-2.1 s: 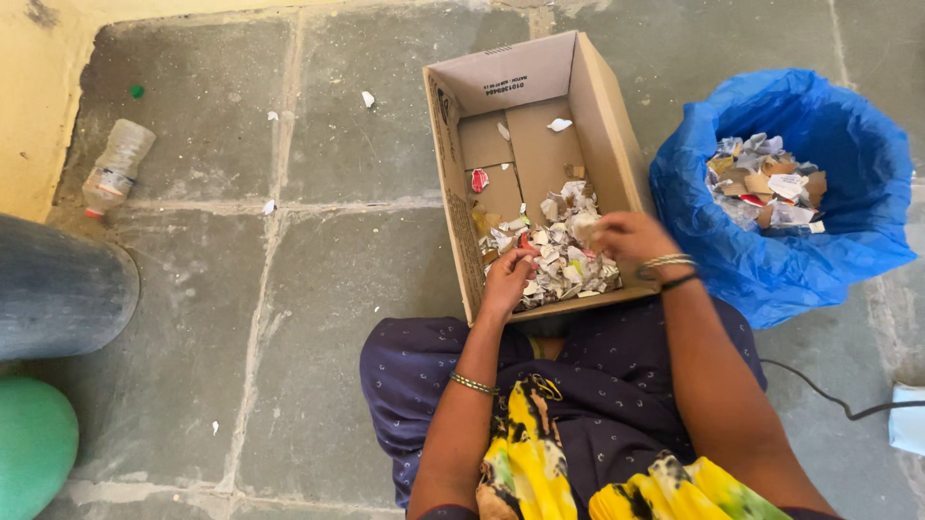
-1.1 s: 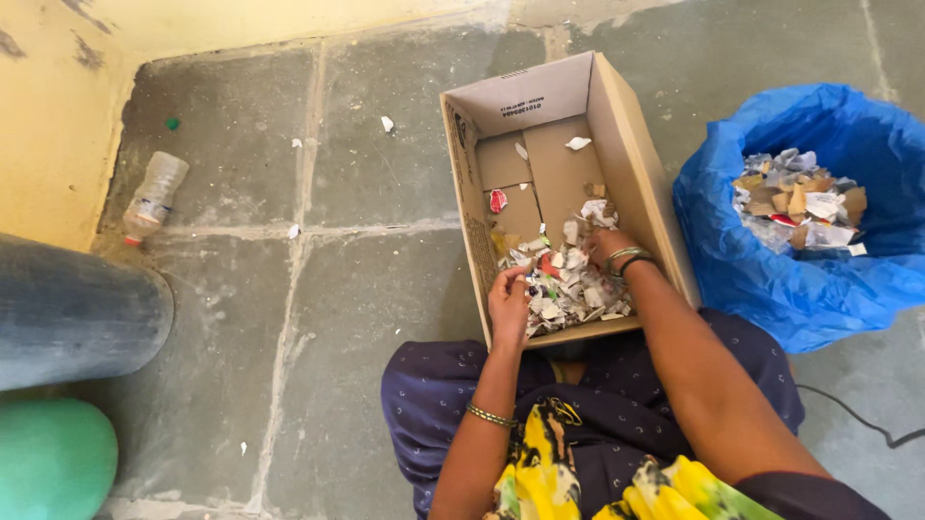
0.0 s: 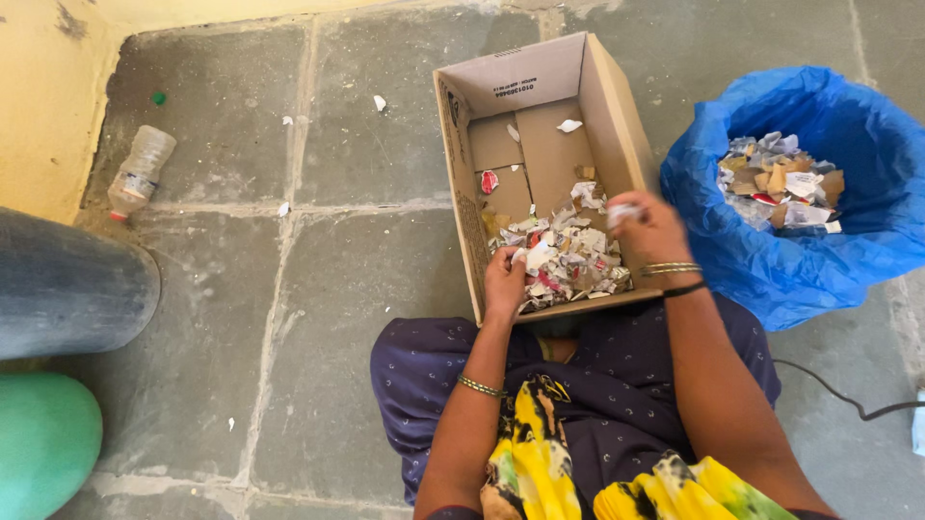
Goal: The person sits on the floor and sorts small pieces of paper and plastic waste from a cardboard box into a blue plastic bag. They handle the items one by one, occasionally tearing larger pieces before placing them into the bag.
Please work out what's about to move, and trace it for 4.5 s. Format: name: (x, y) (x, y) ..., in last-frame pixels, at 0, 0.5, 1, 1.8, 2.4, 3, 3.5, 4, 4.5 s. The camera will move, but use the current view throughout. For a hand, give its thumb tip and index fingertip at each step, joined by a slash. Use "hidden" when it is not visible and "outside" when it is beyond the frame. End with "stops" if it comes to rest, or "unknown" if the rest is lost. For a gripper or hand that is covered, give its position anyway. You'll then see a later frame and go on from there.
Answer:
pink wrapper strip: hidden hidden hidden (538, 274) (538, 274) (544, 254) (692, 164) (759, 190) (759, 190)
grey-white square paper scrap: hidden (550, 265) (628, 204) (783, 143) stops
large flat white paper scrap: hidden hidden hidden (701, 183) (807, 221) stops
left hand: (524, 256)/(526, 253) (535, 262)/(535, 251) (533, 261)/(535, 253) (524, 256)/(521, 244) (512, 253)/(503, 239) (544, 266)/(550, 264) (534, 262)/(540, 255) stops
right hand: (619, 219)/(613, 204) (667, 201)/(667, 181) (637, 210)/(646, 193) (689, 192)/(691, 193) (560, 278)/(561, 277) (567, 251)/(565, 252) (733, 170)/(733, 170) (670, 188)/(668, 184) (581, 263)/(573, 259)

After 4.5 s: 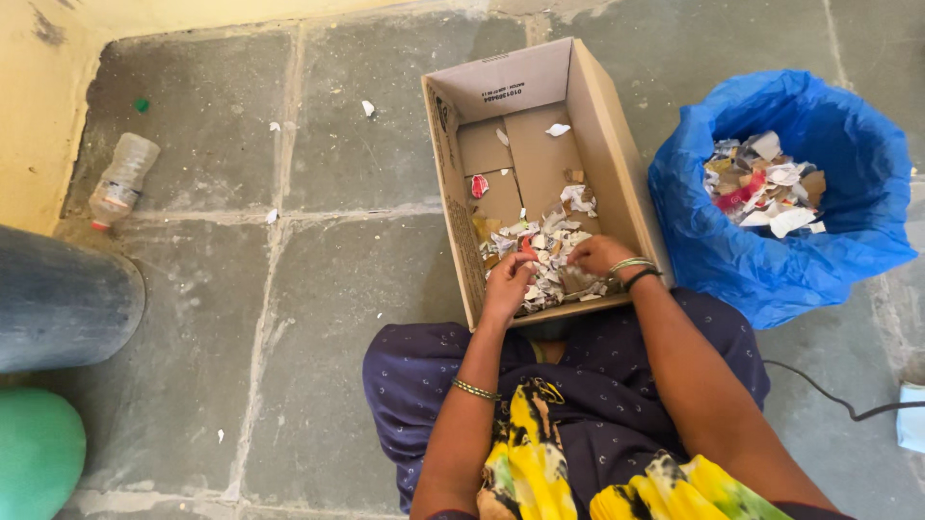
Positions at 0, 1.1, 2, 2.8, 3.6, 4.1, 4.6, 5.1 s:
greyish white wrapper scrap: hidden hidden hidden hidden (534, 246) (783, 188) hidden hidden
small white paper scrap: hidden hidden hidden hidden hidden hidden (582, 241) (787, 150)
left hand: (529, 267)/(534, 259) (528, 260)/(536, 260) (510, 257)/(517, 256) (490, 256)/(494, 250) (544, 270)/(545, 261) (534, 267)/(532, 266) (530, 266)/(531, 265) (537, 270)/(539, 268)
right hand: (572, 266)/(564, 262) (678, 198)/(677, 196) (577, 266)/(571, 264) (542, 275)/(525, 270) (549, 260)/(543, 251) (706, 188)/(702, 177) (582, 246)/(582, 237) (555, 267)/(551, 257)

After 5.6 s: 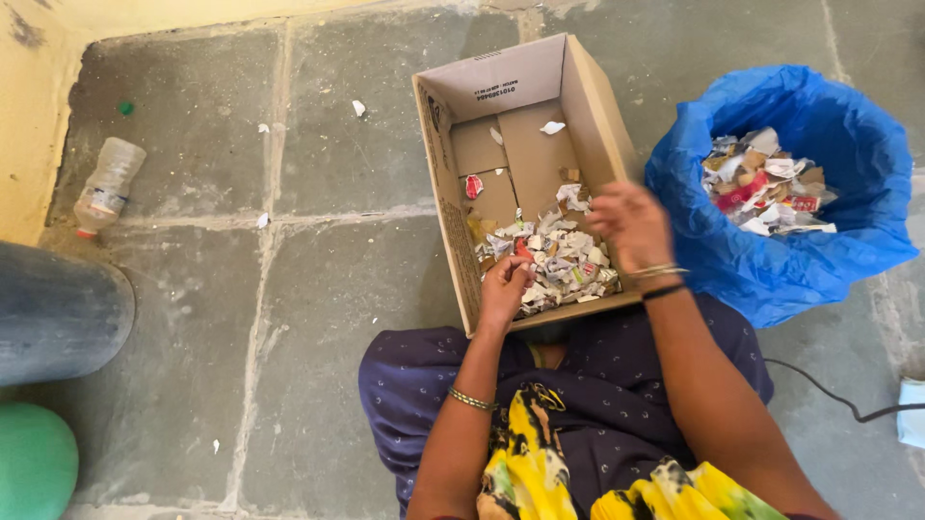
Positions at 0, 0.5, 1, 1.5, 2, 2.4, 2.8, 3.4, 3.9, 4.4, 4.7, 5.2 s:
brown cardboard scrap: hidden hidden hidden (645, 177) (778, 182) stops
left hand: (526, 264)/(531, 262) (547, 293)/(549, 284) (495, 251)/(499, 250) (506, 258)/(511, 258) (510, 262)/(515, 259) stops
right hand: (614, 202)/(612, 190) (566, 198)/(563, 185) (546, 241)/(545, 241) (654, 185)/(671, 167) (585, 258)/(572, 250) (580, 254)/(578, 253) (576, 261)/(570, 243) (681, 179)/(680, 177) (634, 211)/(626, 204) (577, 268)/(576, 266) (580, 248)/(581, 242) (666, 185)/(663, 175)

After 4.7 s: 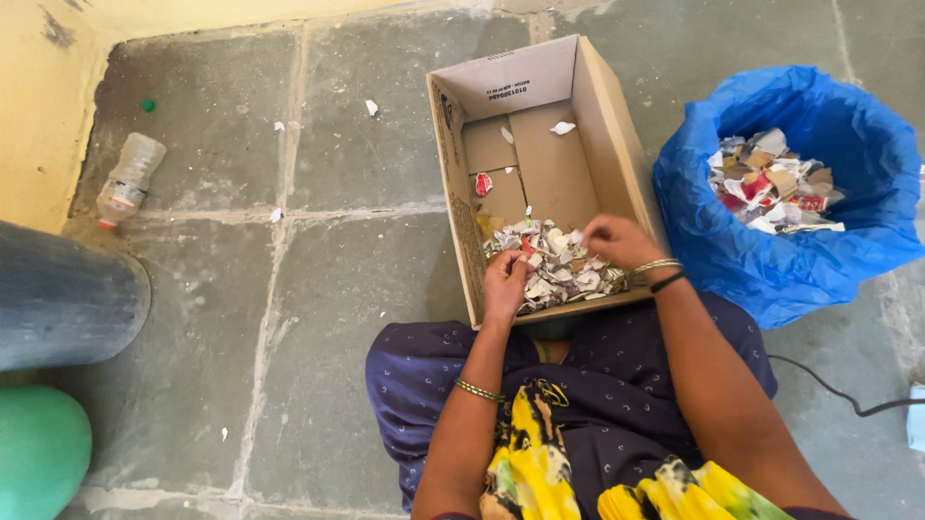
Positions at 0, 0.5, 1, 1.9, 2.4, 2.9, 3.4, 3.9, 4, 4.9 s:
twisted white paper piece: hidden hidden hidden (546, 255) (540, 260) (701, 168) (771, 211) (771, 211) hidden hidden
curled white paper strip: hidden hidden hidden hidden hidden hidden hidden (652, 166) (722, 152) (769, 174)
left hand: (525, 257)/(529, 257) (522, 259)/(527, 259) (523, 259)/(528, 257) (543, 267)/(549, 270) (537, 264)/(540, 253) (527, 260)/(531, 254) stops
right hand: (587, 246)/(587, 241) (672, 183)/(669, 173) (568, 250)/(559, 244) (557, 263)/(554, 259) (546, 265)/(541, 259) (700, 175)/(707, 169) (570, 256)/(560, 247) (662, 188)/(665, 188) (736, 178)/(741, 178) (577, 254)/(575, 253)

